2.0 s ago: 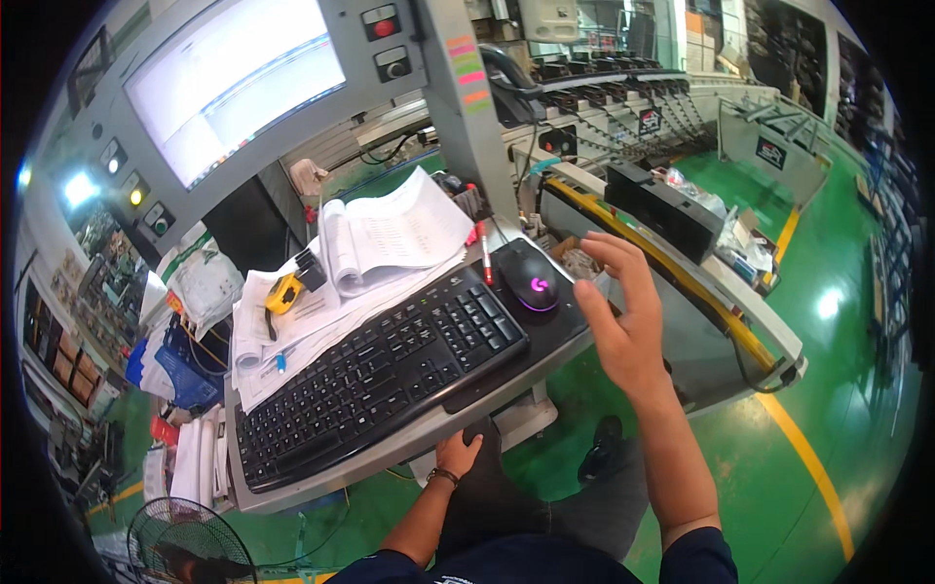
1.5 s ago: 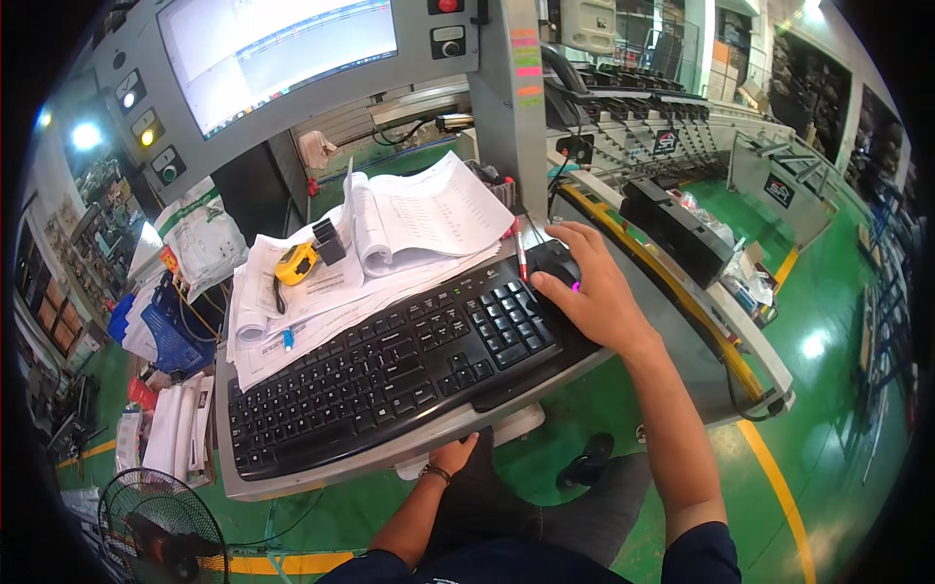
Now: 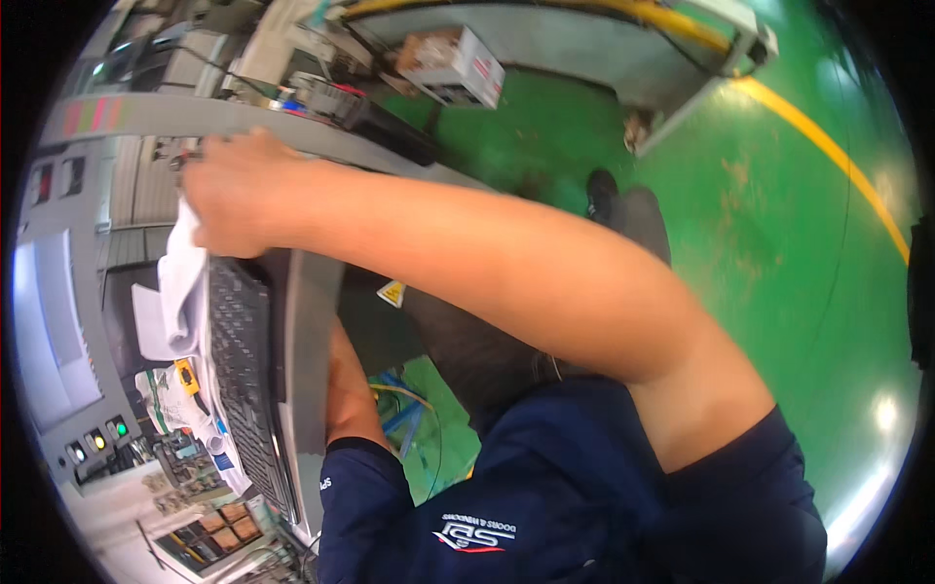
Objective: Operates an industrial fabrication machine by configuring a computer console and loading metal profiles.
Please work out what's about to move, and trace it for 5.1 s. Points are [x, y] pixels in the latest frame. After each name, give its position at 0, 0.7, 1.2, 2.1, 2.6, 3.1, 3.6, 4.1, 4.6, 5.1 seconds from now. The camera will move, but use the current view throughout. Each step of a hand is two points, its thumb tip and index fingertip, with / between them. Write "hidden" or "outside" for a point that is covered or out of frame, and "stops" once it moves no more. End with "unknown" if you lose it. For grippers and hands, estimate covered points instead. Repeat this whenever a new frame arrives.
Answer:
black computer mouse: hidden [300, 151] [308, 131] [243, 176] hidden hidden hidden hidden hidden hidden
smartphone: hidden hidden hidden hidden [338, 269] [332, 276] [333, 279] stops
left hand: [273, 205]/[266, 204] [158, 328]/[158, 323] [162, 346]/[162, 339] [245, 244]/[251, 235] [328, 249]/[340, 250] [311, 251]/[325, 243] [321, 247]/[332, 241] stops
right hand: [215, 240]/[211, 204] [224, 230]/[211, 175] [223, 229]/[213, 174] [221, 233]/[218, 178] [220, 230]/[206, 202] [228, 225]/[212, 199] [226, 216]/[214, 191] [220, 219]/[208, 196] [226, 222]/[214, 199] [219, 217]/[209, 199]

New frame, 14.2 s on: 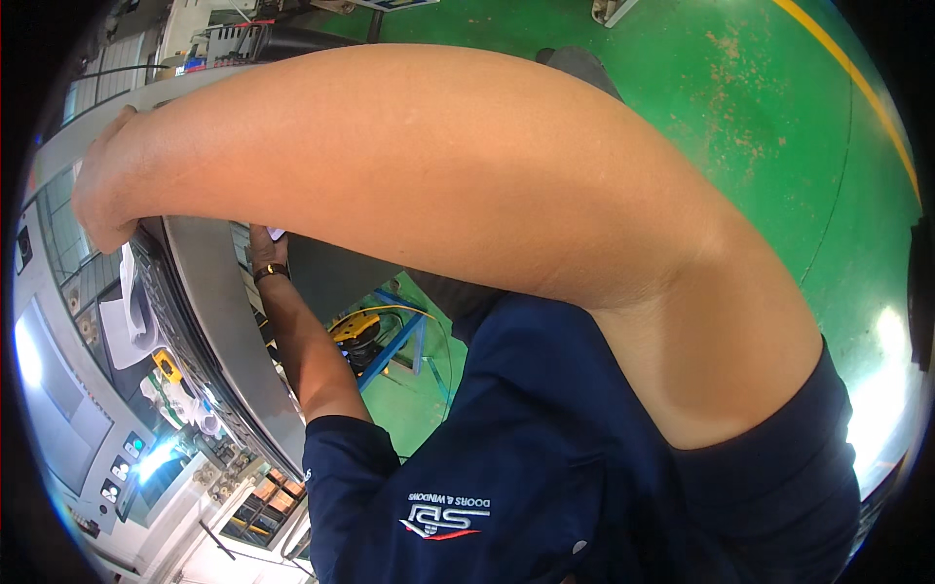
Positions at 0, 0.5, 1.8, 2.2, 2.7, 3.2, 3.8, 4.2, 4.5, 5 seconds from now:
black computer mouse: hidden hidden hidden hidden hidden hidden hidden hidden [115, 194] [102, 180]
smartphone: [276, 232] [275, 234] [267, 225] [264, 223] [263, 218] [258, 212] [252, 195] hidden hidden hidden
left hand: [259, 204]/[268, 195] [257, 205]/[266, 198] [238, 211]/[255, 197] [237, 209]/[255, 196] [234, 210]/[256, 195] [229, 207]/[246, 192] [262, 177]/[255, 175] [231, 144]/[216, 146] [244, 147]/[227, 150] [418, 176]/[386, 164]
right hand: [119, 212]/[114, 203] [119, 215]/[109, 210] [114, 220]/[107, 208] [116, 219]/[109, 203] [121, 220]/[108, 206] [116, 216]/[114, 197] [126, 213]/[117, 187] [117, 235]/[119, 194] [119, 242]/[116, 187] [93, 230]/[92, 172]

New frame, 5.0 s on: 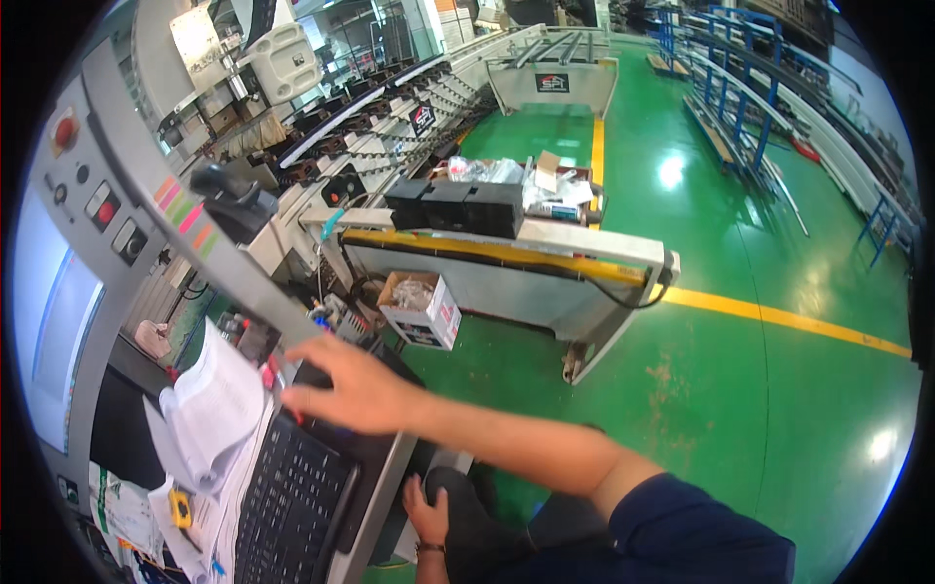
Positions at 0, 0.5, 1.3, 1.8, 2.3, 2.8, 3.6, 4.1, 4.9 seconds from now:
dark metal profile with white film: [333, 127] [333, 127] [333, 127] [333, 127] [333, 127] [333, 127] [333, 127] [340, 122] [359, 95]
left hand: [444, 493]/[419, 478] [545, 492]/[528, 481] [757, 335]/[740, 333] [746, 215]/[733, 221] [676, 200]/[673, 215] [592, 163]/[594, 178] [453, 116]/[441, 125] [346, 117]/[330, 114] [357, 91]/[351, 100]
right hand: [291, 403]/[291, 358] [599, 381]/[598, 356] [813, 342]/[805, 348] [816, 304]/[814, 308] [767, 182]/[767, 185] [640, 119]/[640, 127] [503, 98]/[505, 103] [476, 105]/[480, 111] [388, 95]/[388, 101]

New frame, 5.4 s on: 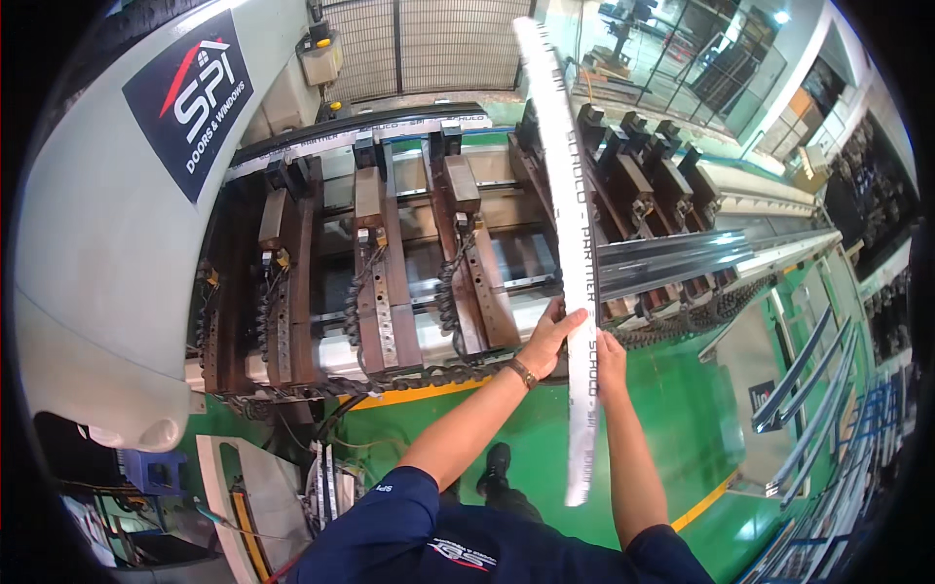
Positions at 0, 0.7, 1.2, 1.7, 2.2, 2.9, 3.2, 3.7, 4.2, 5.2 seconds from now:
dark metal profile with white film: [579, 263] [473, 223] [407, 175] [404, 172] [404, 172] [404, 172] [404, 172] [404, 172] [392, 157] [360, 131]
dark metal profile with white film: [361, 128] [361, 128] [361, 128] [359, 121] [368, 104] [392, 215] [379, 289] [374, 299] stops
left hand: [584, 314]/[580, 299] [356, 214]/[366, 224] [322, 193]/[330, 203] [309, 199]/[301, 209] [305, 126]/[317, 132] [333, 241]/[340, 246] [319, 315]/[327, 317] [314, 294]/[301, 299] [320, 179]/[325, 182] [311, 140]/[316, 149]
right hand: [598, 332]/[587, 340] [548, 219]/[557, 214] [461, 158]/[469, 153] [403, 111]/[413, 105] [405, 82]/[424, 80] [483, 195]/[502, 186] [444, 262]/[458, 255] [485, 168]/[486, 152] [477, 141]/[492, 135] [387, 117]/[405, 116]

